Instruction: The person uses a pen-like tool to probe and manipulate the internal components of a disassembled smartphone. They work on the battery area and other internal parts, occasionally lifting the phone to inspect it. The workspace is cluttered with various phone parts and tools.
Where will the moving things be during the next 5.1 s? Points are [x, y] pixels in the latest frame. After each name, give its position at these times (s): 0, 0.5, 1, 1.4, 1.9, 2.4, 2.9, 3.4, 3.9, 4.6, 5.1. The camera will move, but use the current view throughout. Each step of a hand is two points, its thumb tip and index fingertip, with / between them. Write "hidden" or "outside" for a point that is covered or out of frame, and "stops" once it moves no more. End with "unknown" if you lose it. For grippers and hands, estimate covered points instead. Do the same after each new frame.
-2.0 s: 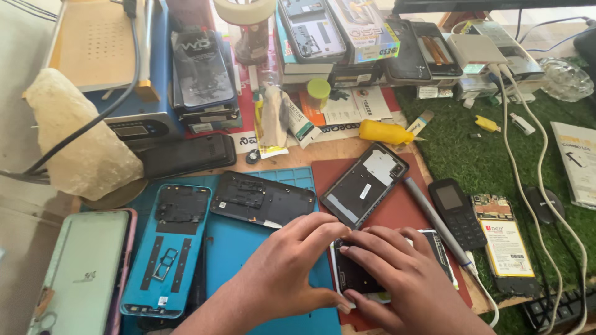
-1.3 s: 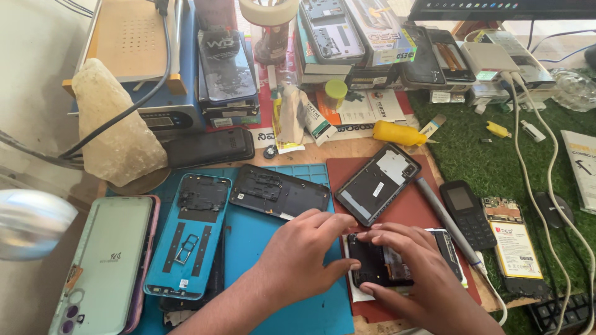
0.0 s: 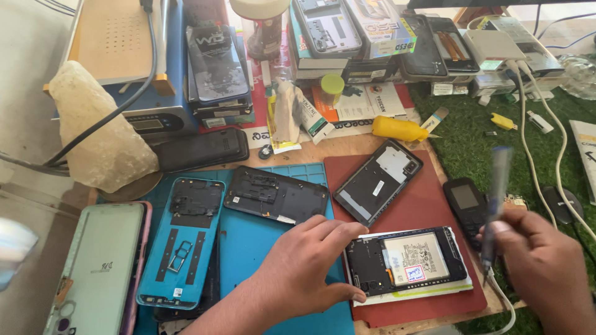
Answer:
silver pen-shaped electric screwdriver: [495, 207] [484, 213] [442, 204] [448, 211] [447, 223] [438, 225] [396, 207] [394, 212] [425, 213] [461, 157] [453, 157]
opened black smartphone with white battery: [406, 261] [406, 261] [401, 262] [401, 261] [399, 261] [400, 261] [396, 261] [395, 262] [394, 263] [405, 260] [404, 259]
left hand: [360, 302]/[359, 227] [365, 283]/[361, 227] [357, 300]/[362, 229] [358, 294]/[360, 222] [358, 295]/[356, 217] [358, 296]/[355, 209] [358, 298]/[351, 201] [356, 298]/[352, 202] [359, 298]/[352, 202] [357, 295]/[358, 229] [357, 296]/[358, 226]
right hand: [501, 226]/[492, 218] [506, 215]/[474, 209] [424, 224]/[420, 206] [415, 229]/[419, 210] [408, 237]/[418, 218] [389, 242]/[407, 221] [367, 238]/[375, 217] [367, 242]/[371, 222] [385, 235]/[386, 221] [420, 167]/[445, 154] [412, 167]/[435, 154]

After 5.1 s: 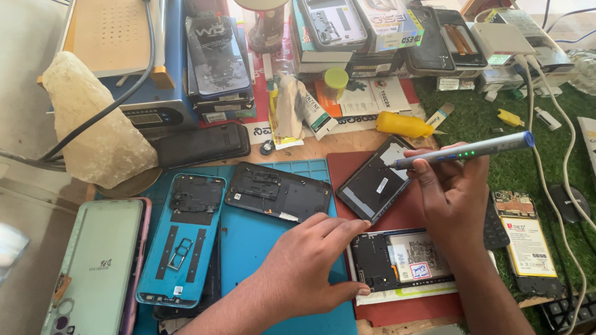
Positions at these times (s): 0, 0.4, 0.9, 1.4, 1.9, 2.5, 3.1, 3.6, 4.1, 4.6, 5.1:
silver pen-shaped electric screwdriver: [463, 152] [503, 193] [487, 278] [486, 278] [487, 280] [488, 282] [486, 281] [488, 283] [483, 279] stops
left hand: [361, 294]/[363, 223] [360, 298]/[362, 221] [367, 300]/[364, 217] [366, 292]/[368, 225] [371, 294]/[373, 241] [369, 294]/[371, 268] [368, 294]/[368, 262] [367, 298]/[369, 264] [367, 300]/[370, 262] stops
right hand: [419, 162]/[444, 149] [456, 200]/[481, 187] [448, 284]/[468, 249] [449, 281]/[472, 250] [444, 283]/[473, 256] [444, 284]/[473, 257] [440, 283]/[469, 257] [443, 284]/[473, 257] [437, 282]/[465, 255] [442, 281]/[468, 255] [442, 282]/[467, 254]

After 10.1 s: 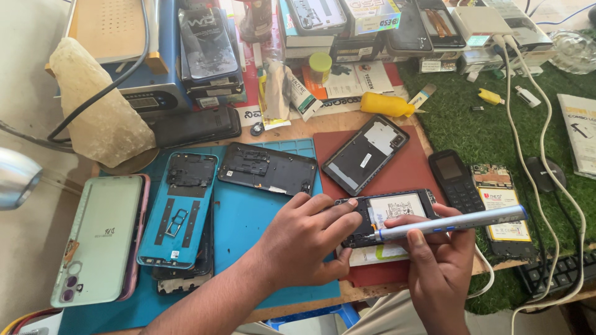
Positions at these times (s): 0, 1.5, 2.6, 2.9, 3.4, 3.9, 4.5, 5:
silver pen-shaped electric screwdriver: [450, 224] [437, 200] [395, 170] [393, 170] [384, 172] [389, 164] [426, 180] [402, 217]
left hand: [342, 253]/[352, 222] [342, 252]/[351, 217] [343, 249]/[349, 218] [341, 250]/[350, 215] [336, 247]/[354, 210] [336, 241]/[350, 212] [338, 240]/[352, 206] [337, 249]/[354, 200]
right hand: [417, 232]/[435, 207] [409, 216]/[424, 184] [381, 195]/[382, 161] [381, 190]/[381, 159] [374, 193]/[371, 163] [382, 179]/[375, 157] [418, 199]/[406, 186] [400, 240]/[402, 232]

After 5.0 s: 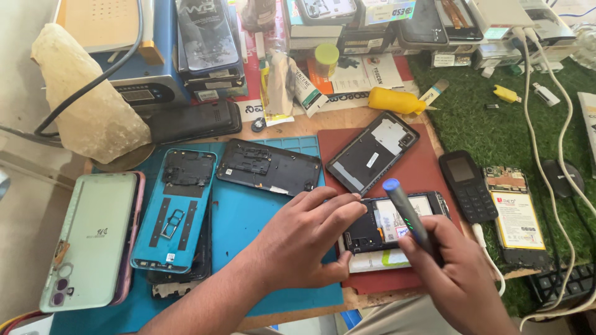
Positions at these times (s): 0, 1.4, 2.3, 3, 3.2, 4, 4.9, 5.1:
silver pen-shaped electric screwdriver: [410, 221] [352, 244] [350, 257] [359, 244] [356, 249] [344, 246] [382, 227] [374, 233]
left hand: [342, 254]/[362, 204] [345, 257]/[344, 189] [347, 263]/[346, 192] [342, 259]/[344, 191] [341, 264]/[344, 192] [340, 259]/[345, 190] [348, 259]/[352, 194] [349, 261]/[352, 200]
right hand: [408, 245]/[410, 236] [367, 261]/[364, 236] [375, 273]/[361, 243] [380, 257]/[359, 229] [378, 263]/[360, 237] [366, 256]/[359, 229] [382, 252]/[384, 241] [373, 254]/[370, 238]

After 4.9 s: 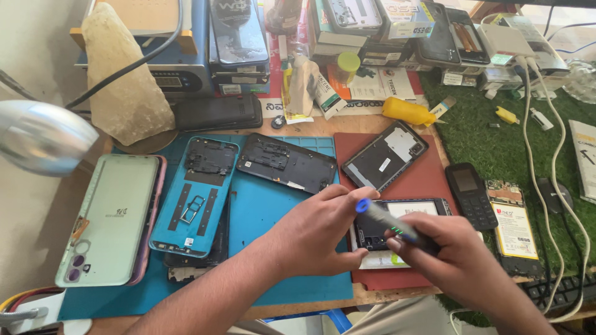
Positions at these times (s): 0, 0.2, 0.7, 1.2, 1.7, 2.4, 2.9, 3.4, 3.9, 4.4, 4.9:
silver pen-shaped electric screwdriver: [394, 226] [387, 231] [385, 240] [388, 238] [500, 333] [433, 303] [436, 299] [444, 301] [451, 302] [460, 305] [483, 304]
opened black smartphone with white battery: [403, 223] [407, 223] [408, 223] [411, 224] [415, 220] stops
left hand: [362, 253]/[372, 190] [364, 255]/[373, 196] [362, 252]/[370, 207] [365, 252]/[371, 207] [368, 248]/[369, 201] [367, 247]/[369, 198] [367, 247]/[370, 198] [367, 247]/[370, 196] [368, 247]/[372, 195] [366, 251]/[374, 195] [367, 244]/[375, 191]
right hand: [393, 249]/[394, 239] [386, 250]/[382, 235] [385, 257]/[387, 236] [387, 253]/[388, 231] [480, 300]/[470, 294] [408, 290]/[418, 272] [412, 290]/[416, 271] [416, 290]/[414, 270] [427, 291]/[423, 271] [442, 295]/[432, 274] [464, 286]/[450, 267]

